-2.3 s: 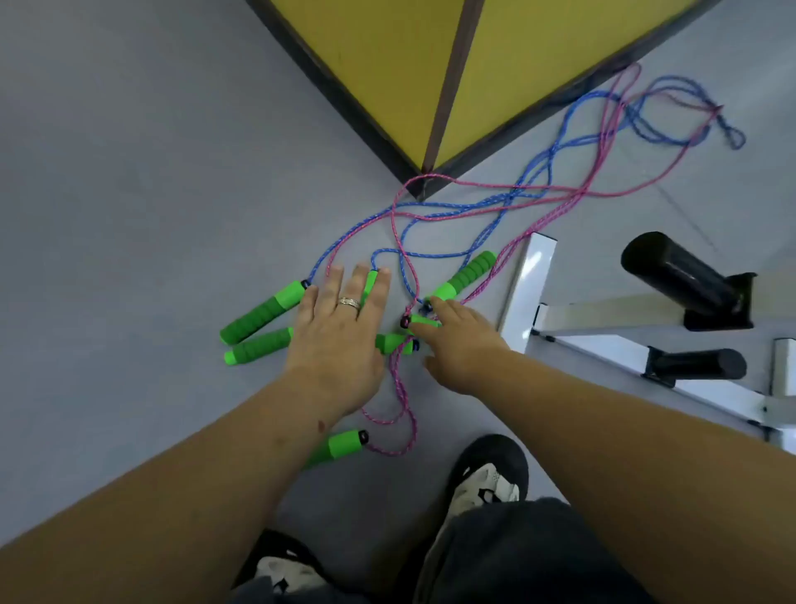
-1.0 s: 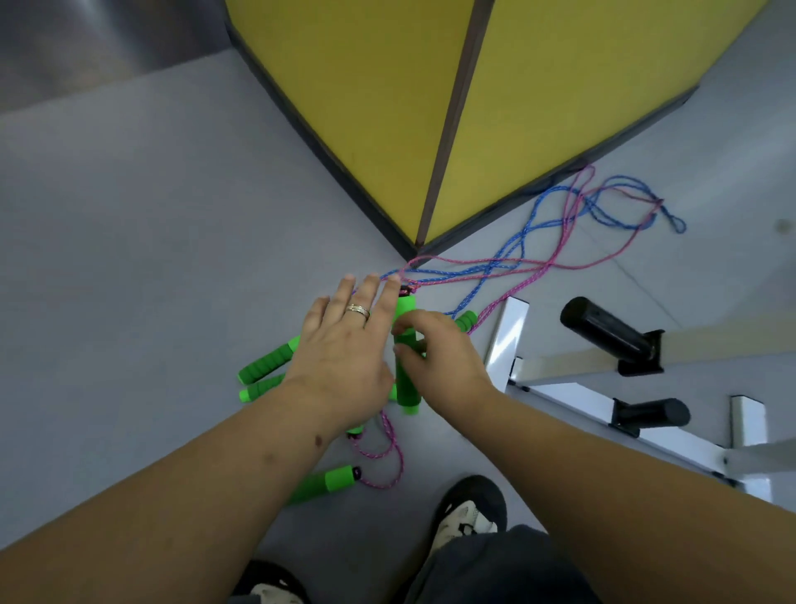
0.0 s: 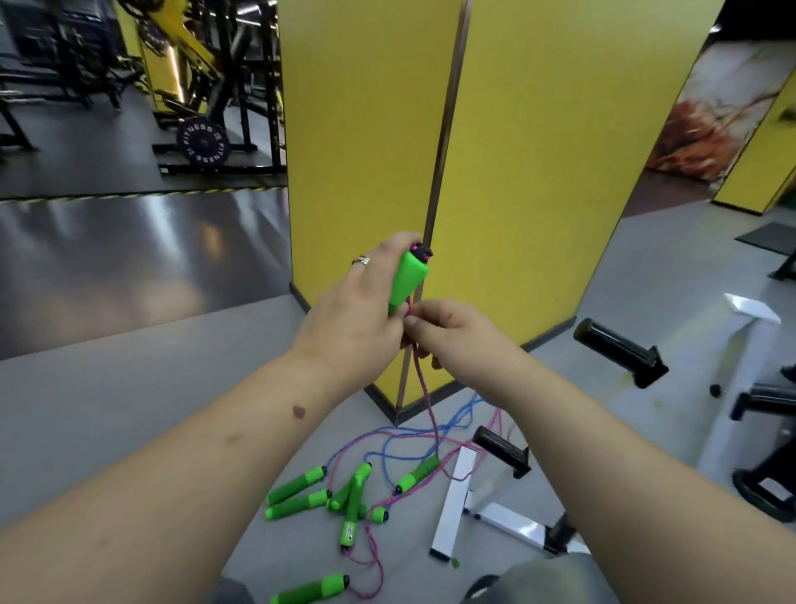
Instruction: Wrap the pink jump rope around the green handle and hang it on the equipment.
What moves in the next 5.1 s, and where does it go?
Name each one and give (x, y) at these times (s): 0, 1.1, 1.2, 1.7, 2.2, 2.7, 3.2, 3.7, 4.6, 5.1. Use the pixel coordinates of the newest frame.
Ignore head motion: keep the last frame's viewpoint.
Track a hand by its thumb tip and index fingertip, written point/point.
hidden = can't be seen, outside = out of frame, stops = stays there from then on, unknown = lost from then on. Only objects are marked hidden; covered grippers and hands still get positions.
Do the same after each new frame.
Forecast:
pink jump rope with green handles: (405, 286) (359, 367) (367, 373) (354, 361) (368, 367) (347, 352) (369, 362) (365, 360) (357, 358) (354, 355)
left hand: (401, 304)/(418, 231) (366, 373)/(366, 350) (377, 380)/(379, 349) (372, 360)/(367, 337) (382, 375)/(388, 349) (365, 353)/(363, 341) (387, 360)/(381, 350) (385, 357)/(379, 349) (376, 362)/(371, 347) (377, 353)/(368, 344)
right hand: (408, 318)/(394, 327) (386, 374)/(375, 379) (389, 363)/(380, 362) (379, 374)/(371, 381) (391, 353)/(383, 349) (376, 386)/(368, 396) (390, 351)/(389, 346) (389, 353)/(383, 351) (385, 350)/(378, 359) (381, 362)/(374, 372)

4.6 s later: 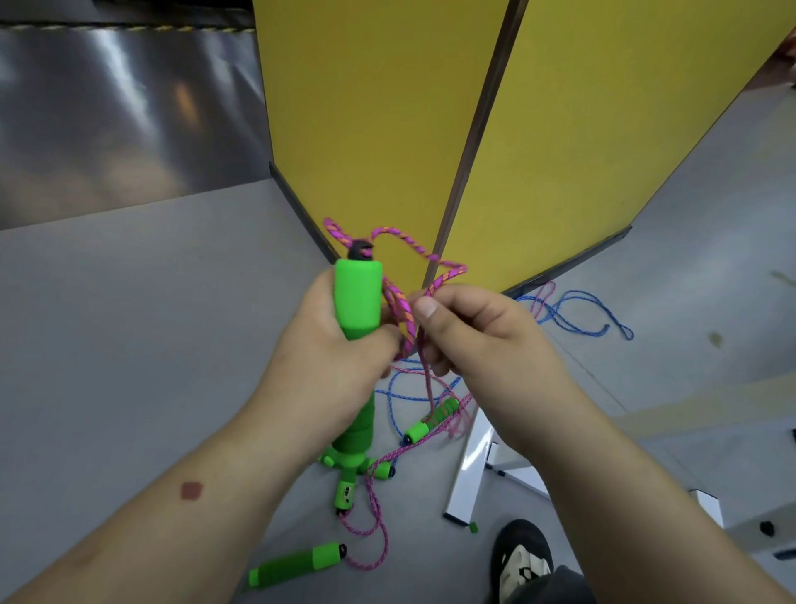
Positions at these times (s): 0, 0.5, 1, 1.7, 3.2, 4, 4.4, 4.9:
pink jump rope with green handles: (359, 318) (352, 309) (389, 336) (346, 314) (391, 331) (347, 306) (372, 319) (361, 319)
left hand: (399, 329)/(390, 294) (402, 309)/(383, 287) (431, 336)/(429, 293) (393, 302)/(374, 287) (431, 332)/(440, 288) (401, 296)/(382, 284) (431, 323)/(407, 285) (410, 318)/(396, 282)
right hand: (421, 302)/(406, 323) (410, 327)/(395, 347) (428, 307)/(412, 297) (430, 310)/(406, 316) (438, 304)/(415, 293) (410, 340)/(401, 353) (433, 312)/(414, 323) (438, 309)/(414, 312)

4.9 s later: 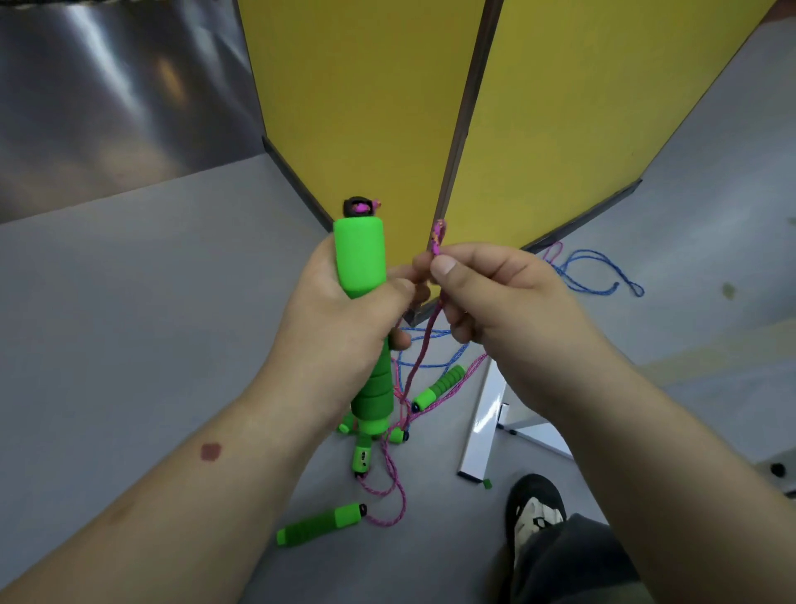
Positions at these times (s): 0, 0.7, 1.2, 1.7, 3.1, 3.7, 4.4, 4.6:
pink jump rope with green handles: (363, 279) (337, 262) (390, 288) (352, 271) (335, 261) (338, 260) (383, 279) (361, 265)
left hand: (413, 275)/(396, 238) (400, 249)/(369, 224) (443, 288)/(432, 247) (411, 267)/(389, 236) (391, 250)/(371, 227) (397, 246)/(365, 193) (444, 281)/(421, 242) (422, 260)/(397, 217)
right hand: (440, 265)/(416, 269) (411, 313)/(403, 312) (443, 258)/(424, 271) (431, 269)/(412, 277) (419, 288)/(400, 300) (415, 284)/(396, 300) (451, 237)/(431, 261) (437, 247)/(415, 265)

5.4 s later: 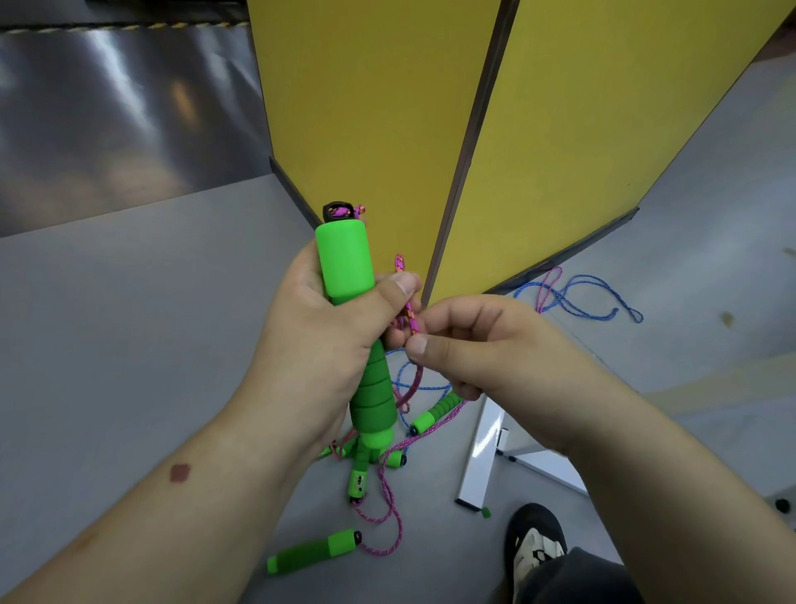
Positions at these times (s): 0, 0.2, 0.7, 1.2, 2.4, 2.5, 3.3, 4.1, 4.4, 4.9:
pink jump rope with green handles: (350, 285) (370, 299) (334, 274) (383, 301) (387, 310) (401, 316) (331, 272) (324, 275) (399, 315) (333, 278)
left hand: (415, 273)/(385, 238) (435, 295)/(413, 253) (395, 264)/(363, 213) (445, 312)/(422, 259) (438, 314)/(426, 269) (451, 323)/(442, 272) (392, 258)/(364, 219) (389, 270)/(362, 235) (446, 326)/(439, 285) (394, 269)/(363, 225)
right hand: (408, 346)/(404, 346) (441, 292)/(431, 288) (412, 340)/(398, 352) (444, 277)/(419, 292) (447, 281)/(425, 283) (455, 273)/(434, 274) (400, 349)/(392, 357) (413, 333)/(395, 347) (453, 274)/(432, 268) (409, 351)/(397, 353)

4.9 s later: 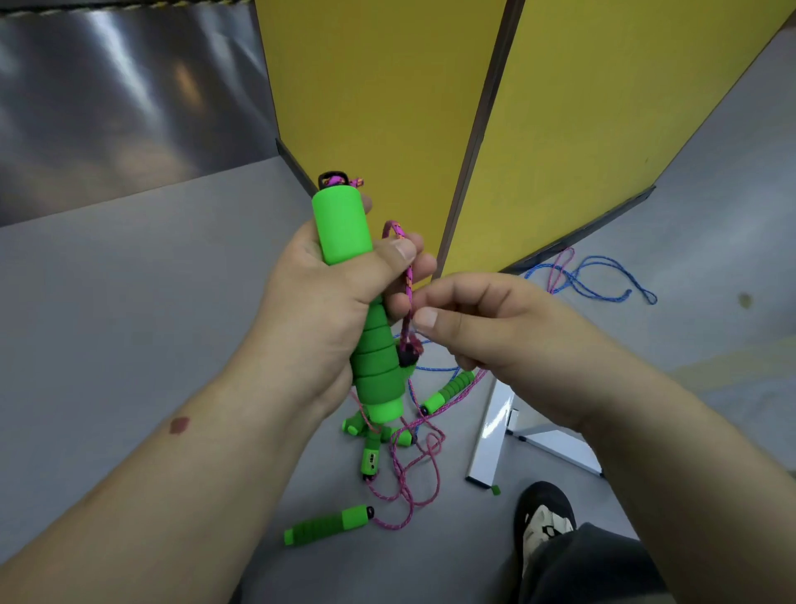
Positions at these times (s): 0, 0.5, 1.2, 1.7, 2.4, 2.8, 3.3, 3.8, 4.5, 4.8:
pink jump rope with green handles: (348, 250) (425, 312) (458, 322) (460, 321) (466, 329) (465, 337) (464, 332) (451, 341) (430, 304) (390, 307)
left hand: (410, 240)/(378, 197) (457, 276)/(432, 256) (517, 370)/(466, 236) (496, 367)/(476, 225) (453, 378)/(444, 269) (441, 380)/(430, 293) (452, 377)/(430, 318) (439, 372)/(418, 326) (447, 345)/(398, 304) (400, 345)/(354, 311)
right hand: (425, 324)/(413, 325) (480, 238)/(461, 251) (503, 226)/(491, 228) (493, 218)/(470, 223) (496, 231)/(493, 285) (487, 243)/(491, 303) (511, 228)/(490, 291) (467, 258)/(449, 299) (499, 259)/(467, 303) (445, 342)/(468, 360)

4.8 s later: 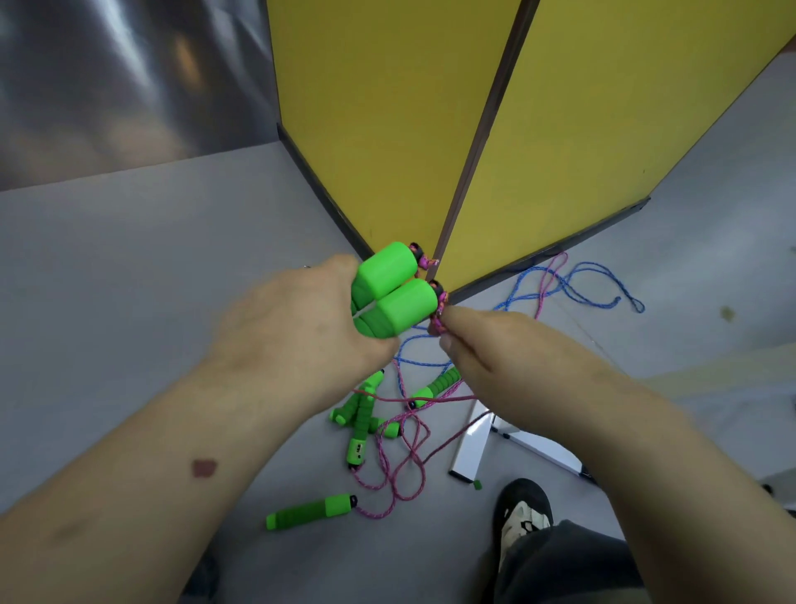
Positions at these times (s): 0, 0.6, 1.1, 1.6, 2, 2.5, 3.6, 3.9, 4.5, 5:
pink jump rope with green handles: (389, 296) (421, 374) (419, 294) (396, 320) (438, 386) (400, 276) (471, 337) (422, 275) (413, 325) (451, 355)
left hand: (397, 334)/(354, 298) (408, 424)/(383, 374) (436, 347)/(404, 308) (385, 361)/(357, 325) (415, 428)/(402, 373) (420, 327)/(385, 230) (476, 415)/(457, 303) (446, 335)/(388, 259) (429, 386)/(394, 314) (453, 424)/(433, 316)
right hand: (441, 334)/(463, 352) (444, 357)/(452, 348) (440, 320)/(468, 342) (434, 327)/(430, 342) (439, 315)/(456, 318) (420, 322)/(414, 348) (447, 277)/(441, 303) (435, 330)/(455, 347) (419, 344)/(434, 347) (432, 306)/(445, 323)

